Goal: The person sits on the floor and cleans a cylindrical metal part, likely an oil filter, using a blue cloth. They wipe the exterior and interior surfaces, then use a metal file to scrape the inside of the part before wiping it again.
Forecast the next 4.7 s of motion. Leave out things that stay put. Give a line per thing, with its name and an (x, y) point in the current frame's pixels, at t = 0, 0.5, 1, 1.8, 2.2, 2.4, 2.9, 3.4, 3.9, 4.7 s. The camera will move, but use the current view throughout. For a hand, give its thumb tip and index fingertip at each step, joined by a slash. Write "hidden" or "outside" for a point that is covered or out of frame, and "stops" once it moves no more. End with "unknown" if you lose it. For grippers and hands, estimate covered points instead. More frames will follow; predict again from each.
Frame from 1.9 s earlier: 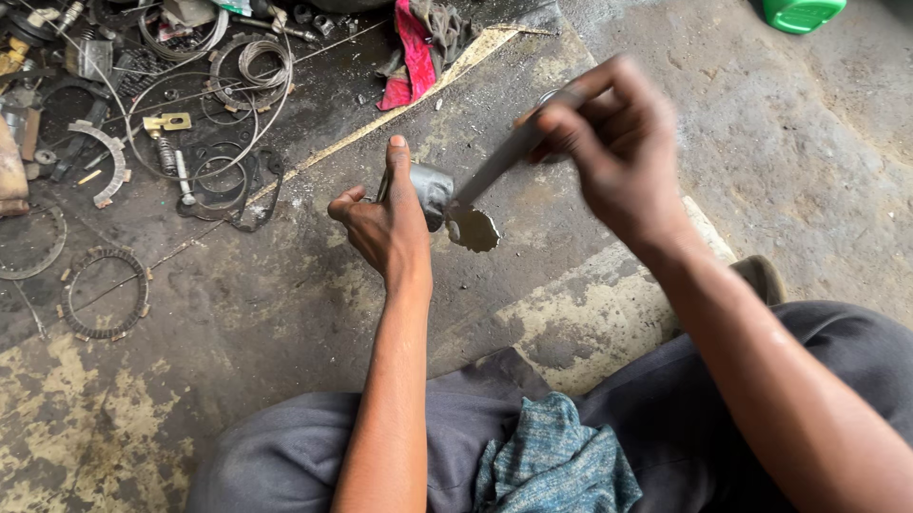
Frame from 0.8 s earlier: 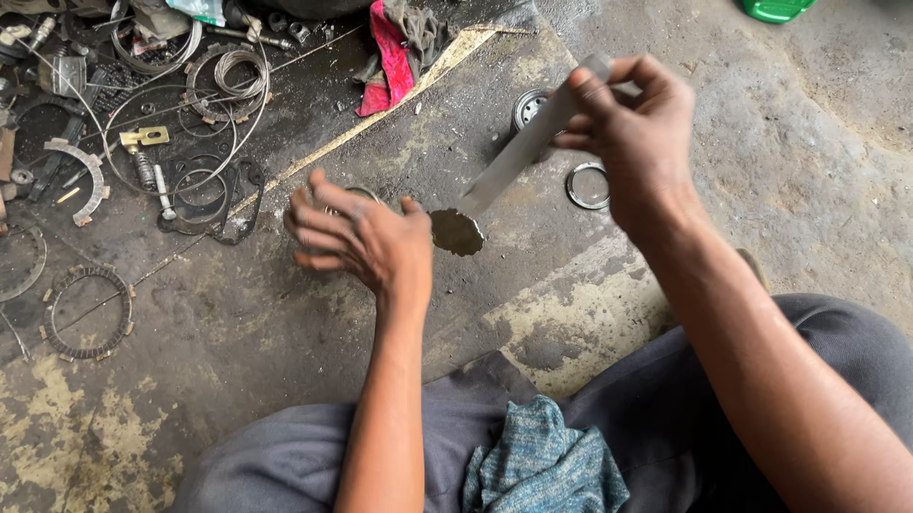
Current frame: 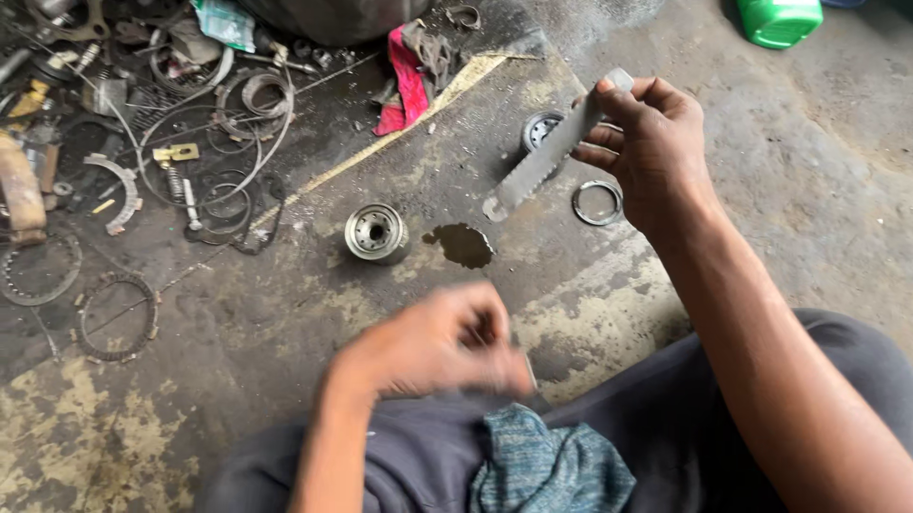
flat metal blade: (553, 148) (558, 151) (501, 162) (524, 190) (497, 160) (519, 159) (535, 145) (512, 150) (518, 147) (517, 303)
blue knit cloth: (551, 465) (492, 260) (476, 238) (498, 279) (479, 265) (482, 258) (476, 246) (462, 251) (475, 253) (437, 231)
left hand: (521, 380)/(499, 357) (481, 275)/(457, 262) (503, 232)/(468, 182) (518, 252)/(513, 258) (496, 236)/(492, 243) (497, 227)/(493, 236) (471, 215)/(472, 232) (422, 196)/(442, 222) (444, 200)/(461, 222) (418, 200)/(427, 196)
right hand: (604, 81)/(612, 96) (594, 88)/(600, 97) (495, 171)/(506, 174) (539, 128)/(542, 141) (490, 169)/(508, 186) (525, 141)/(532, 158) (554, 109)/(557, 131) (517, 138)/(520, 153) (531, 132)/(529, 138) (476, 256)/(468, 235)

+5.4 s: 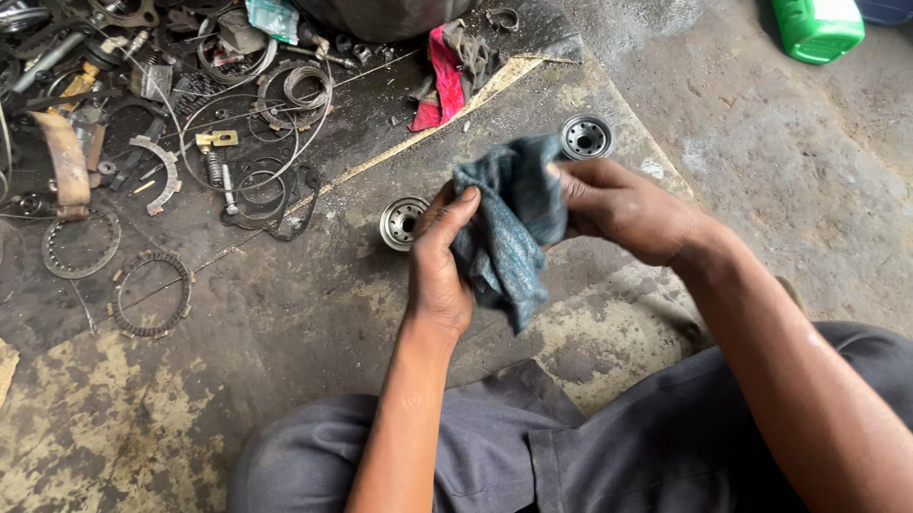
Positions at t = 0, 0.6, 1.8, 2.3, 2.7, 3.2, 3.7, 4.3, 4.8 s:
dark oil filter with silver rim: (404, 225) (404, 225) (404, 225) (404, 225) (404, 225) (400, 224) (445, 211) (558, 194) (607, 135)
flat metal blade: (603, 296) (659, 294) (659, 294) (659, 294) (659, 294) (659, 294) (659, 294) hidden hidden
blue knit cloth: (506, 221) (639, 149) (546, 191) (553, 155) (764, 155) (713, 153) (661, 175) (633, 249) (649, 212)
left hand: (462, 192)/(478, 174) (516, 203)/(517, 212) (321, 161)/(360, 216) (643, 254)/(659, 205) (678, 300)/(681, 246) (435, 237)/(351, 205) (465, 212)/(381, 183) (413, 162)/(438, 181) (511, 216)/(537, 216)
right hand: (548, 183)/(520, 193) (680, 60)/(670, 86) (695, 135)/(679, 118) (547, 240)/(538, 220) (651, 181)/(660, 167) (631, 144)/(618, 94) (598, 156)/(587, 145) (608, 149)/(546, 145) (591, 171)/(583, 97)

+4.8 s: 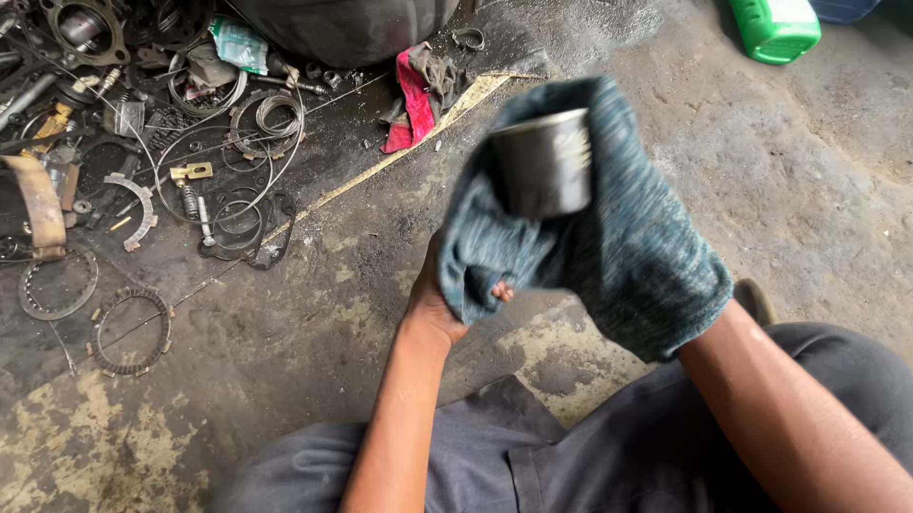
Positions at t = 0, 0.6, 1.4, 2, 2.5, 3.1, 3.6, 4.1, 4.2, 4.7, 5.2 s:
dark oil filter with silver rim: (544, 165) (485, 193) hidden hidden hidden hidden hidden hidden hidden (483, 215) hidden
blue knit cloth: (606, 228) (564, 239) (570, 228) (535, 233) (540, 245) (518, 242) (532, 232) (511, 241) (534, 235) (551, 212) (521, 215)
left hand: (480, 234)/(507, 233) (426, 185)/(461, 156) (531, 232)/(479, 157) (458, 203)/(481, 200) (480, 213)/(464, 188) (468, 211)/(479, 205) (505, 213)/(456, 184) (465, 208)/(487, 200) (471, 196)/(494, 210) (460, 242)/(443, 183) (468, 208)/(434, 182)
right hand: (533, 199)/(528, 123) (453, 254)/(464, 160) (519, 213)/(511, 161) (491, 215)/(497, 178) (496, 235)/(483, 185) (508, 201)/(514, 180) (486, 226)/(480, 175) (491, 217)/(512, 190) (493, 212)/(516, 189) (491, 200)/(497, 173) (499, 171)/(470, 151)

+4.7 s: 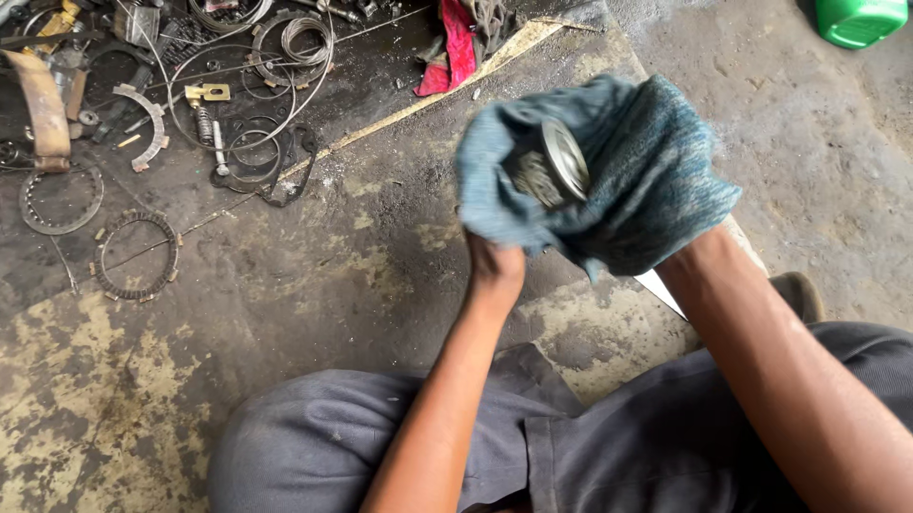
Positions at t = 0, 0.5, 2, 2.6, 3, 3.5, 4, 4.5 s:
dark oil filter with silver rim: (546, 165) hidden (530, 137) (526, 135) (510, 140) (508, 134) (507, 141) (517, 131)
blue knit cloth: (613, 174) (576, 175) (590, 198) (576, 189) (581, 184) (568, 181) stops
left hand: (513, 194)/(497, 129) (519, 161)/(480, 131) (477, 152)/(490, 131) (483, 163)/(511, 146) (454, 149)/(512, 128) (439, 155)/(482, 128) (446, 152)/(497, 131) (465, 151)/(506, 130)
right hand: (547, 154)/(555, 125) (564, 121)/(531, 97) (551, 195)/(551, 152) (557, 139)/(546, 105) (566, 130)/(550, 107) (565, 130)/(552, 114) (562, 139)/(548, 118) (555, 135)/(544, 98)

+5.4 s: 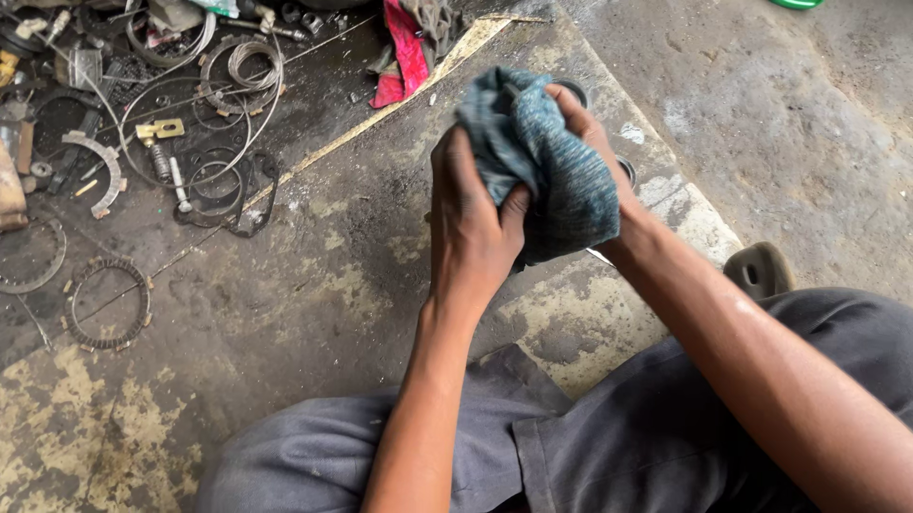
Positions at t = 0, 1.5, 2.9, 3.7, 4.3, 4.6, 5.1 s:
dark oil filter with silver rim: hidden hidden hidden hidden (562, 167) (519, 157) (547, 119)
blue knit cloth: (542, 160) (540, 148) (530, 165) (554, 168) (586, 163) (590, 176) (595, 146)
left hand: (528, 185)/(460, 117) (549, 182)/(482, 126) (491, 160)/(497, 135) (490, 146)/(534, 138) (523, 164)/(495, 137) (444, 153)/(469, 132) (486, 141)/(420, 113)
right hand: (519, 120)/(514, 98) (525, 124)/(521, 134) (526, 158)/(525, 120) (553, 146)/(549, 125) (571, 137)/(527, 114) (538, 157)/(528, 112) (584, 112)/(548, 120)

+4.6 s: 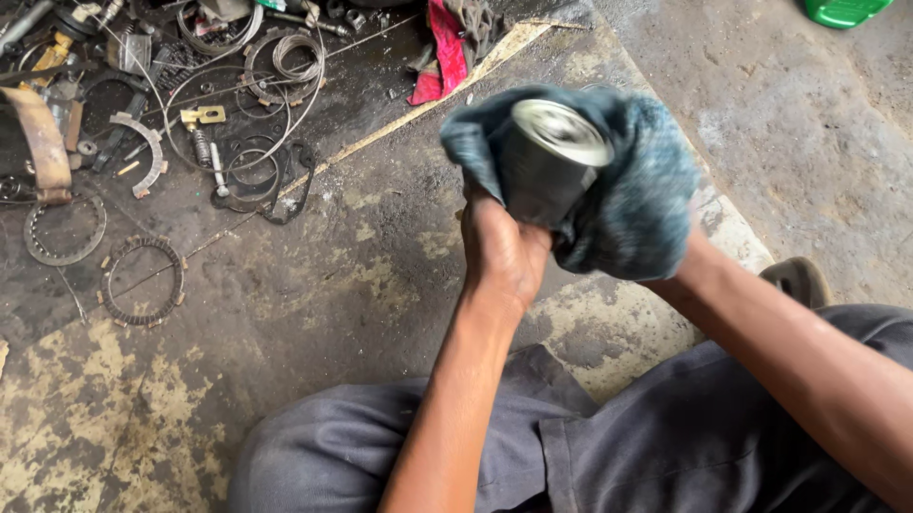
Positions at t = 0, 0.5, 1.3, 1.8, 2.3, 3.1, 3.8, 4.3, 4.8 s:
dark oil filter with silver rim: (551, 161) (579, 126) (508, 138) (568, 161) (489, 138) (500, 150) (493, 143) (562, 169) (526, 158)
blue knit cloth: (621, 182) (626, 154) (585, 164) (606, 132) (551, 156) (555, 184) (551, 246) (595, 243) (574, 231)
left hand: (477, 154)/(500, 136) (527, 143)/(463, 114) (558, 165)/(465, 99) (613, 203)/(558, 117) (527, 162)/(465, 100) (488, 152)/(462, 103) (451, 149)/(458, 102) (607, 202)/(552, 120) (560, 185)/(516, 114)
right hand: (572, 162)/(563, 117) (618, 121)/(580, 127) (582, 176)/(546, 152) (618, 101)/(558, 117) (575, 174)/(530, 143) (566, 144)/(535, 149) (541, 239)/(540, 196) (626, 170)/(586, 186) (581, 215)/(557, 221)

